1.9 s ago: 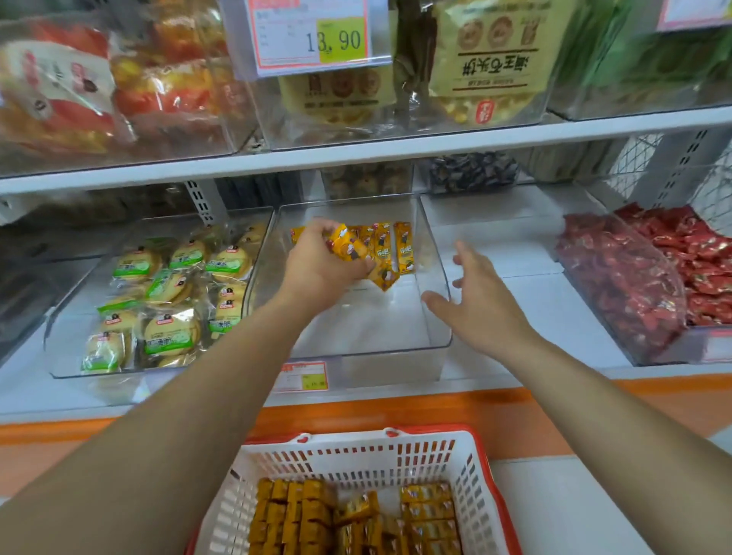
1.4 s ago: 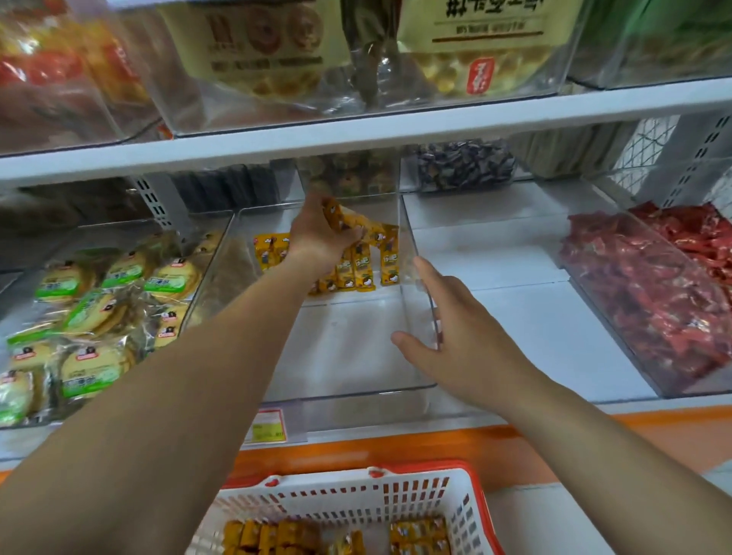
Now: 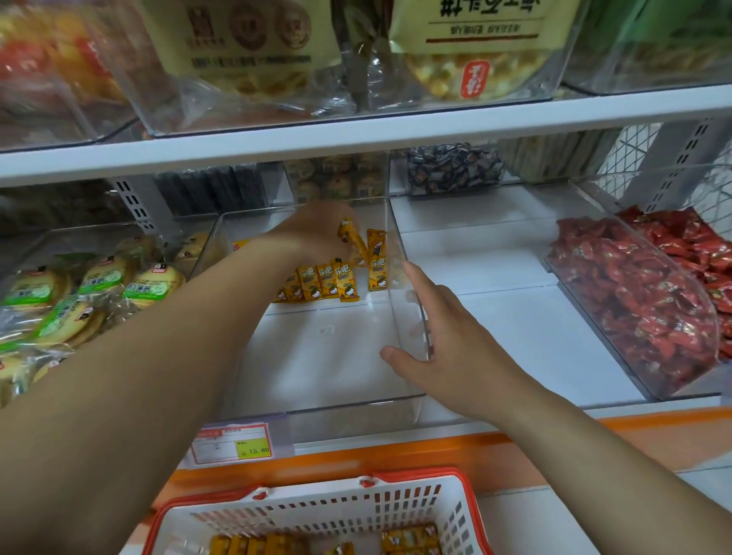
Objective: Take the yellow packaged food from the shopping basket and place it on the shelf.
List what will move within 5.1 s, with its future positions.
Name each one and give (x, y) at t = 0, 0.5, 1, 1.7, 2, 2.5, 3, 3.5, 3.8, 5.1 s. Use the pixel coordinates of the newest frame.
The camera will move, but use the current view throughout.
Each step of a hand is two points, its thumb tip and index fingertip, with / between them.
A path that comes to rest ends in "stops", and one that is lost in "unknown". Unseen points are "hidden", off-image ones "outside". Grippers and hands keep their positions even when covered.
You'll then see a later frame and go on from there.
yellow snack packet: (353, 241) (360, 255) stops
left hand: (353, 249)/(351, 235) (355, 255)/(352, 226) (342, 282)/(351, 233) (383, 264)/(374, 229) (292, 464)/(286, 448) outside outside/(327, 539) outside/(335, 529) outside/(325, 523) outside/(269, 536)
right hand: (378, 349)/(407, 256) (378, 349)/(407, 254) (378, 351)/(406, 258) (383, 359)/(409, 259) (396, 402)/(394, 325) outside outside outside/(361, 553) outside outside/(331, 508)

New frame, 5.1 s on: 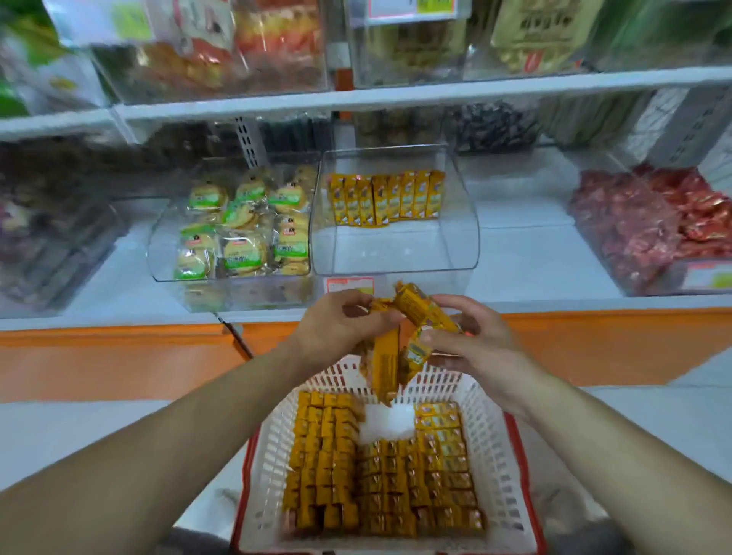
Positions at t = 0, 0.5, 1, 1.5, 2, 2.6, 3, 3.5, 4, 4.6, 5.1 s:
yellow snack packet: (426, 315) (393, 268) (382, 261) (364, 253) (342, 206) (337, 204) stops
yellow snack packet: hidden hidden hidden (318, 248) (270, 242) (272, 245) (299, 266) (331, 264) (354, 229) (360, 198) (354, 203)
yellow snack packet: hidden hidden hidden hidden hidden hidden hidden (313, 274) (313, 262) (275, 260) (276, 260)
yellow snack packet: (384, 357) (370, 316) (339, 295) (315, 286) (267, 266) (269, 271) (294, 272) (302, 260) (290, 260) (258, 254) (261, 251)
left hand: (401, 316)/(386, 318) (375, 257)/(367, 274) (356, 242)/(339, 237) (335, 238)/(307, 227) (288, 228)/(251, 208) (289, 230)/(255, 213) (319, 228)/(289, 228) (331, 220)/(331, 238) (311, 246)/(302, 236) (272, 240)/(261, 226) (274, 241)/(259, 227)
right hand: (412, 345)/(423, 303) (379, 269)/(393, 263) (386, 261)/(384, 252) (355, 252)/(363, 215) (336, 210)/(345, 180) (341, 203)/(354, 185) (283, 295)/(298, 251) (328, 275)/(328, 250) (361, 234)/(355, 215) (361, 198)/(368, 176) (352, 202)/(365, 184)

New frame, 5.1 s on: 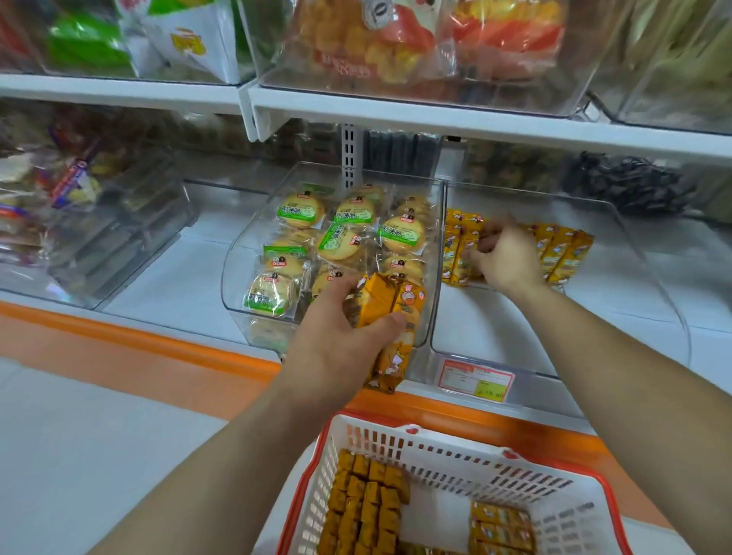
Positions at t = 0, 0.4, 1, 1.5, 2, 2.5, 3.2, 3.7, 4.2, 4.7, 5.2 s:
yellow snack packet: (400, 339) (407, 340) (472, 370) (579, 375) (511, 387) (521, 263) (485, 258) (492, 260) stops
yellow snack packet: (375, 315) (385, 318) (443, 355) (499, 385) (465, 355) (404, 310) (412, 294) (486, 341) (581, 382) (556, 373) (522, 266)
left hand: (399, 309)/(375, 279) (409, 313)/(389, 283) (472, 344)/(448, 309) (521, 360)/(511, 346) (494, 334)/(482, 318) (426, 302)/(404, 275) (431, 296)/(406, 270) (508, 359)/(484, 307) (561, 388)/(530, 340) (535, 352)/(518, 309) (460, 326)/(424, 282)
right hand: (464, 253)/(484, 235) (461, 259)/(476, 251) (523, 338)/(517, 309) (621, 340)/(608, 319) (517, 374)/(520, 331) (517, 276)/(539, 240) (490, 257)/(503, 246) (538, 334)/(533, 333) (593, 367)/(606, 356) (541, 364)/(554, 297) (513, 275)/(532, 254)

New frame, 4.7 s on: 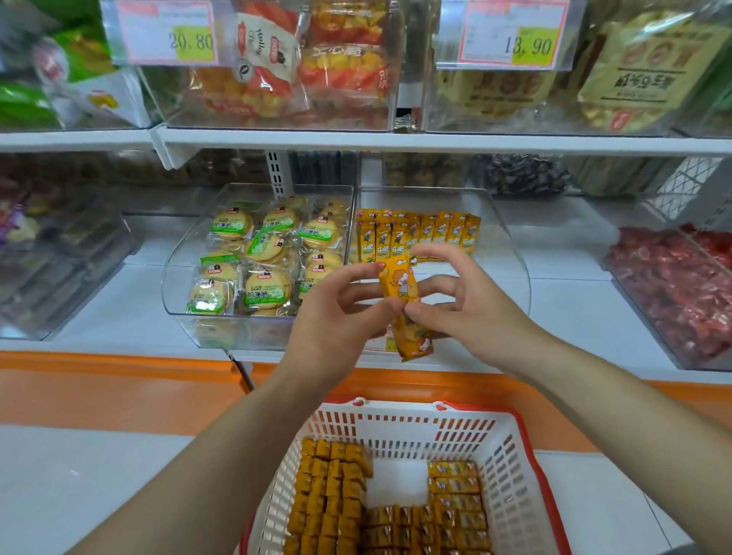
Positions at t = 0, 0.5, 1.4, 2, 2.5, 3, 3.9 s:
yellow snack packet: (405, 307) (424, 248) (414, 247) stops
left hand: (399, 298)/(388, 271) (361, 295)/(334, 267) (366, 310)/(341, 274) (395, 417)/(387, 397) (354, 490)/(346, 454) (364, 496)/(356, 448) (364, 503)/(366, 455)
right hand: (403, 306)/(408, 257) (420, 256)/(432, 238) (413, 257)/(418, 240) (429, 397)/(435, 380) (403, 497)/(408, 478) (380, 518)/(392, 510) (387, 494)/(389, 471)

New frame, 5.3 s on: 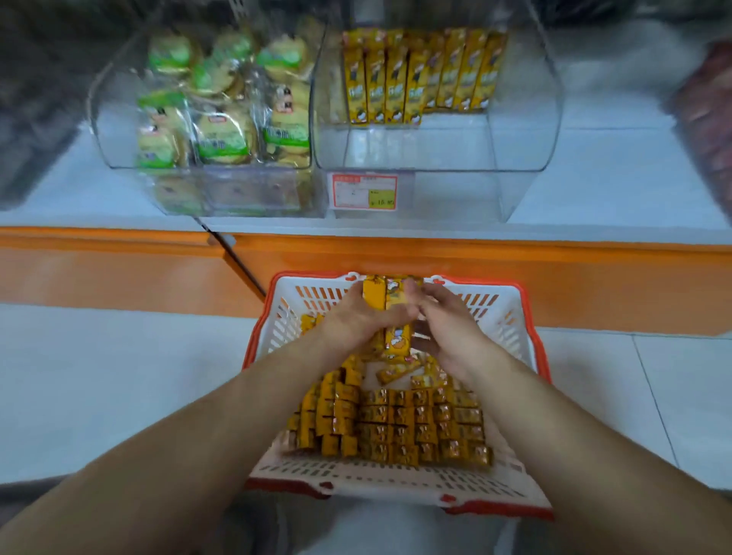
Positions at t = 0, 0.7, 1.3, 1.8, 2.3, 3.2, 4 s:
yellow snack packet: (398, 320) (474, 211) (475, 54) (435, 78) (431, 76) (432, 69) (432, 69)
yellow snack packet: hidden (382, 213) (317, 127) (298, 128) (312, 136) (397, 143) (473, 61)
yellow snack packet: hidden (346, 218) (287, 132) (275, 127) (290, 137) (343, 155) (314, 130)
yellow snack packet: (374, 307) (315, 207) (257, 117) (250, 120) (266, 126) (309, 145) (290, 124)
left hand: (429, 311)/(386, 285) (393, 207)/(382, 186) (330, 106)/(296, 78) (310, 109)/(277, 77) (325, 116)/(287, 77) (379, 132)/(368, 117) (341, 106)/(316, 77)
right hand: (404, 281)/(399, 285) (480, 167)/(439, 167) (470, 67)/(483, 22) (449, 63)/(440, 39) (434, 84)/(441, 65) (405, 157)/(395, 115) (476, 69)/(480, 28)

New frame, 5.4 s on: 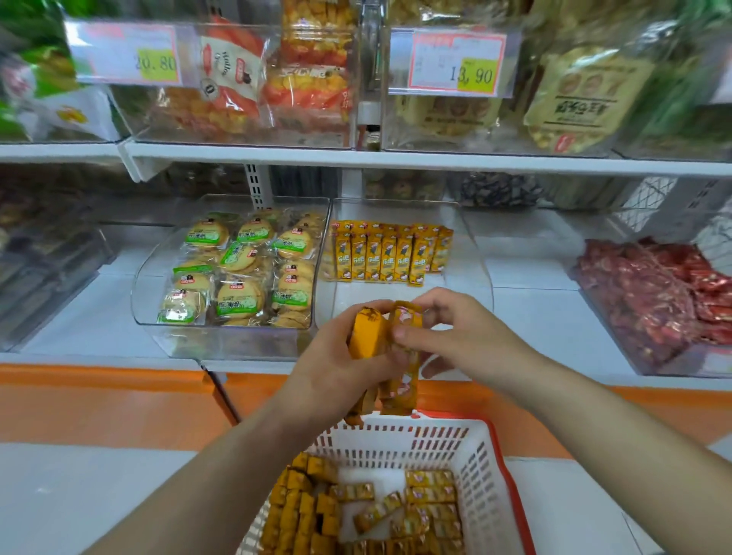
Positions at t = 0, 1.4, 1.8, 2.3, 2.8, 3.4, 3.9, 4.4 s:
yellow snack packet: (401, 357) (419, 332) (425, 307) (445, 245) (442, 260) stops
yellow snack packet: (365, 355) (360, 322) (364, 310) (349, 289) (357, 294) (400, 299) (497, 255) (444, 228)
left hand: (407, 357)/(396, 308) (383, 324)/(361, 277) (384, 311)/(371, 265) (361, 295)/(350, 273) (357, 303)/(356, 274) (407, 295)/(398, 272) (449, 259)/(442, 240) (418, 262)/(413, 232)
right hand: (390, 330)/(400, 318) (426, 323)/(425, 290) (431, 303)/(440, 275) (450, 240)/(445, 226) (448, 240)/(451, 226) (423, 319)/(423, 313) (510, 253)/(526, 231) (448, 221)/(455, 207)

